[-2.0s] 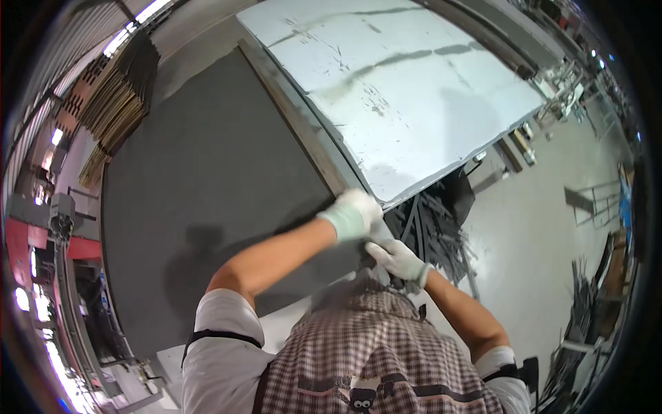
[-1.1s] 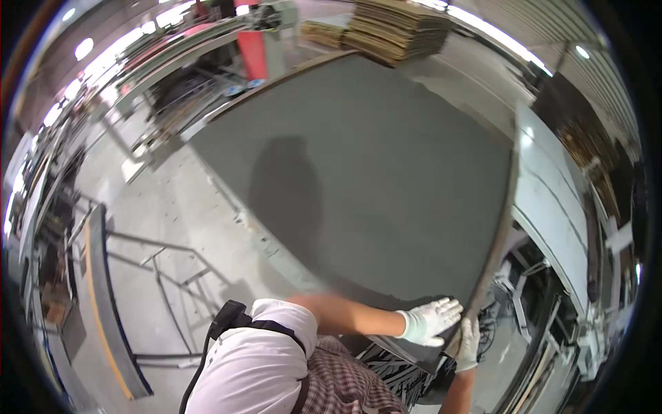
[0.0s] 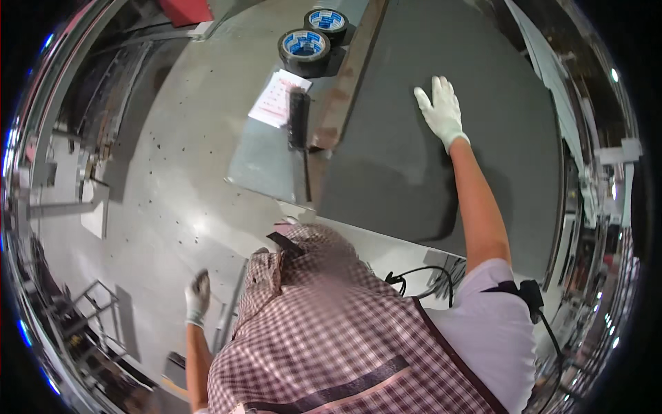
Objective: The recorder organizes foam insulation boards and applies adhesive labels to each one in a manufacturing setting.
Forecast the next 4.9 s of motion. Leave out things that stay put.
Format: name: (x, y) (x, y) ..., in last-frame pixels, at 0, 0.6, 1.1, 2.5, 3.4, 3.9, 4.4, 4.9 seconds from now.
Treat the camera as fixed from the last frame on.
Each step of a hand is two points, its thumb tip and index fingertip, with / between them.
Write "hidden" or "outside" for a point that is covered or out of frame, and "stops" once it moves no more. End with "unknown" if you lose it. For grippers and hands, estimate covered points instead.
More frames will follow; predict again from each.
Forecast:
stack of dark gray foam boards: (450, 129) (450, 129) (450, 129) (450, 129) (450, 129) (450, 129) (450, 129) (468, 133)
rusty rectangular metal bar: (562, 197) (562, 197) (562, 197) (562, 197) (562, 197) (562, 197) (534, 198) (536, 228)
rusty rectangular metal bar: (357, 57) (357, 57) (357, 57) (357, 57) (357, 57) (357, 57) (357, 57) (354, 29)
left hand: (205, 278)/(206, 272) (118, 167)/(121, 169) (153, 95)/(154, 97) outside outside (463, 22)/(462, 25) (546, 117)/(548, 125) (544, 158)/(546, 166)
right hand: (419, 97)/(438, 84) (425, 126)/(455, 135) (409, 20)/(428, 22) (432, 26)/(444, 38) (501, 53)/(503, 66) (496, 60)/(506, 74) (505, 57)/(510, 69) outside

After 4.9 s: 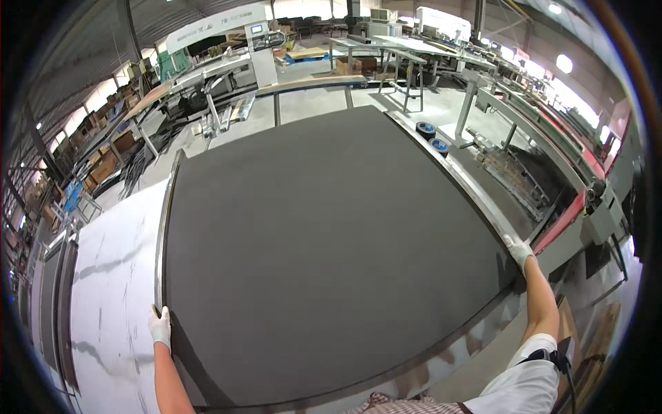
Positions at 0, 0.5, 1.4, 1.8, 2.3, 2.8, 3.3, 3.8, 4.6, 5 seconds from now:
stack of dark gray foam boards: (326, 243) (323, 229) (340, 258) (368, 304) (455, 333) stops
rusty rectangular metal bar: (162, 243) (153, 244) (153, 270) (154, 291) (150, 330) stops
rusty rectangular metal bar: (471, 186) (453, 168) (459, 175) (469, 185) (434, 197) (464, 179) stops
long rusty metal tube: hidden hidden hidden hidden hidden (476, 336) (369, 367) outside hidden hidden
left hand: (167, 310)/(158, 307) (154, 307)/(141, 304) (158, 343)/(154, 348) (171, 372)/(153, 362) (399, 407)/(399, 380) (485, 351)/(478, 319) unknown
right hand: (508, 239)/(516, 235) (487, 214)/(490, 204) (484, 222)/(490, 216) (503, 248)/(507, 237) (504, 246)/(497, 242) (488, 342)/(485, 335) (401, 363)/(398, 361) outside unknown

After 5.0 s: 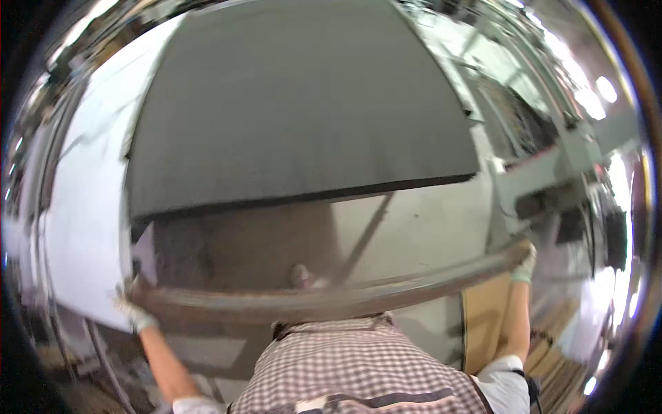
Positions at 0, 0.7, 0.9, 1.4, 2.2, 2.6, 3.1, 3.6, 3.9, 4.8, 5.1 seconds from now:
stack of dark gray foam boards: (295, 103) (295, 103) (295, 103) (332, 88) (270, 76) (255, 83) (280, 63) (302, 55) (306, 48) (295, 46) (291, 63)
rusty rectangular metal bar: (148, 88) (148, 88) (148, 88) (148, 88) (148, 88) (148, 88) (148, 88) (148, 88) (148, 88) (171, 49) (161, 63)
rusty rectangular metal bar: (440, 57) (440, 57) (440, 57) (440, 57) (440, 57) (440, 57) (440, 57) (440, 57) (440, 57) (396, 2) (406, 13)
long rusty metal tube: (331, 302) (346, 231) (335, 201) (341, 188) (286, 164) (262, 166) (288, 130) (316, 122) (314, 123) (382, 143) (382, 143)
left hand: (113, 291)/(127, 275) (121, 259)/(126, 250) (111, 240)/(117, 232) (118, 212)/(126, 206) (111, 184)/(117, 180) (99, 173)/(106, 166) (113, 154)/(120, 154) (119, 145)/(127, 147) (128, 143)/(124, 150) (158, 78)/(144, 91) (149, 97)/(143, 110)
right hand: (530, 245)/(524, 243) (485, 201)/(474, 196) (487, 173)/(477, 171) (496, 167)/(487, 167) (485, 139)/(478, 140) (474, 134)/(465, 133) (462, 105)/(458, 109) (468, 89)/(465, 99) (470, 91)/(475, 100) (419, 44)/(431, 51) (437, 66)/(447, 73)

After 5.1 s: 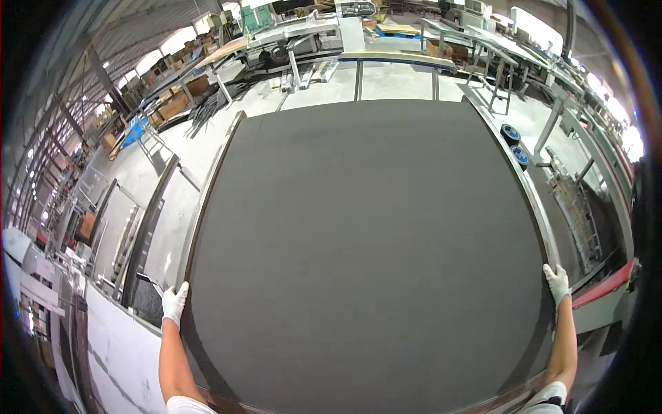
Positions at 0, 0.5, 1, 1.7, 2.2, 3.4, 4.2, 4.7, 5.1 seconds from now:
stack of dark gray foam boards: (367, 238) (379, 269) (370, 272) (376, 256) (338, 209) stops
rusty rectangular metal bar: (197, 226) (180, 218) stops
rusty rectangular metal bar: (531, 197) (544, 243) stops
long rusty metal tube: (507, 404) (383, 410) (367, 387) (373, 371) (380, 401) hidden hidden hidden hidden
stack of white paper labels: (562, 364) (562, 364) (562, 364) (562, 364) (562, 364) (562, 364) (562, 364) (562, 364) (471, 133)
left hand: (187, 284)/(183, 289) (156, 356)/(156, 354) (151, 349)/(163, 343) (162, 327)/(171, 324) (166, 374)/(179, 364) outside (553, 285)/(545, 284) (529, 156)/(524, 154) (497, 141)/(491, 145)
right hand: (544, 265)/(551, 263) (564, 337)/(570, 336) (565, 321)/(557, 317) (572, 304)/(564, 303) (566, 337)/(557, 333) (443, 386)/(436, 385) (542, 259)/(537, 261) (524, 167)/(523, 170) (478, 136)/(472, 132)

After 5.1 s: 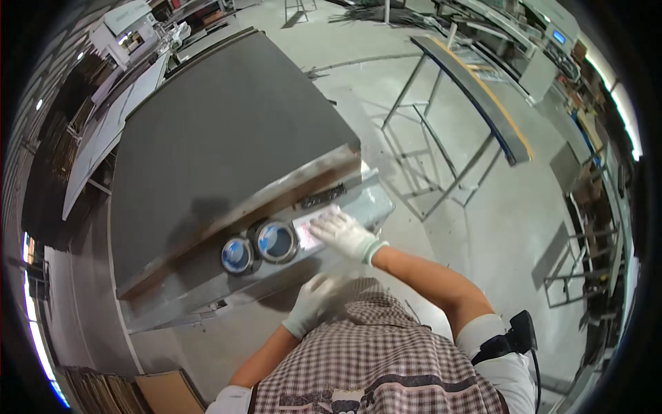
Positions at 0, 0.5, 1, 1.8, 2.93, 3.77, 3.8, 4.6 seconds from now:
stack of dark gray foam boards: (222, 135) (222, 135) (222, 135) (210, 148) (198, 176) (177, 237) stops
rusty rectangular metal bar: (184, 65) (184, 65) (184, 65) (187, 74) (165, 93) (145, 96) stops
rusty rectangular metal bar: (236, 214) (236, 214) (236, 214) (212, 301) (185, 309) (188, 367) stops
stack of white paper labels: (316, 227) (325, 207) (293, 211) (293, 286) (242, 277) (278, 226) (285, 230) (329, 248)
left hand: (329, 282)/(334, 275) (311, 225)/(309, 218) (283, 231)/(279, 226) (285, 302)/(284, 306) (239, 297)/(251, 296) (270, 237)/(260, 237) (276, 240)/(266, 240) (320, 256)/(324, 254)
right hand: (331, 245)/(314, 228) (369, 190)/(352, 179) (370, 188)/(344, 190) (228, 49)/(225, 47) (200, 74)/(202, 71) (261, 229)/(261, 233) (269, 232)/(268, 233) (261, 280)/(234, 297)

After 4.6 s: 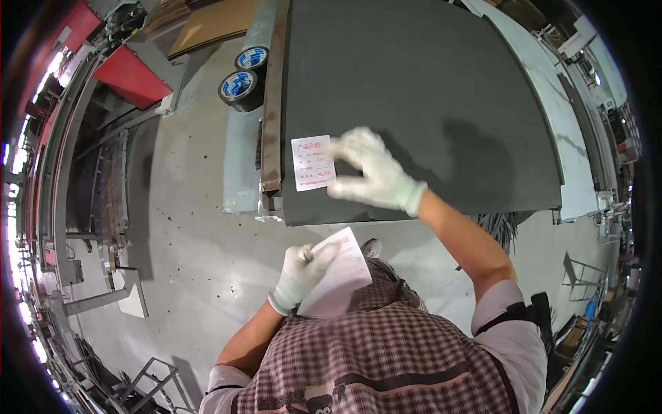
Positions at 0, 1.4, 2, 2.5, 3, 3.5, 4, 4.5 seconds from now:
stack of white paper labels: (337, 271) (397, 262) (430, 251) (455, 239) (476, 234) (508, 236) (514, 236) (520, 233)
white label with red print: hidden hidden (446, 241) (475, 162) (480, 165) stops
left hand: (336, 252)/(337, 254) (411, 244)/(407, 234) (444, 227)/(441, 223) (464, 219)/(454, 224) (481, 225)/(478, 214) (508, 220)/(495, 224) (518, 226)/(507, 225) (524, 226)/(521, 222)
right hand: (338, 193)/(331, 158) (446, 166)/(440, 148) (458, 219)/(452, 211) (484, 190)/(488, 165) (519, 178)/(521, 160) (521, 214)/(515, 204) (527, 173)/(538, 158) (551, 181)/(548, 172)

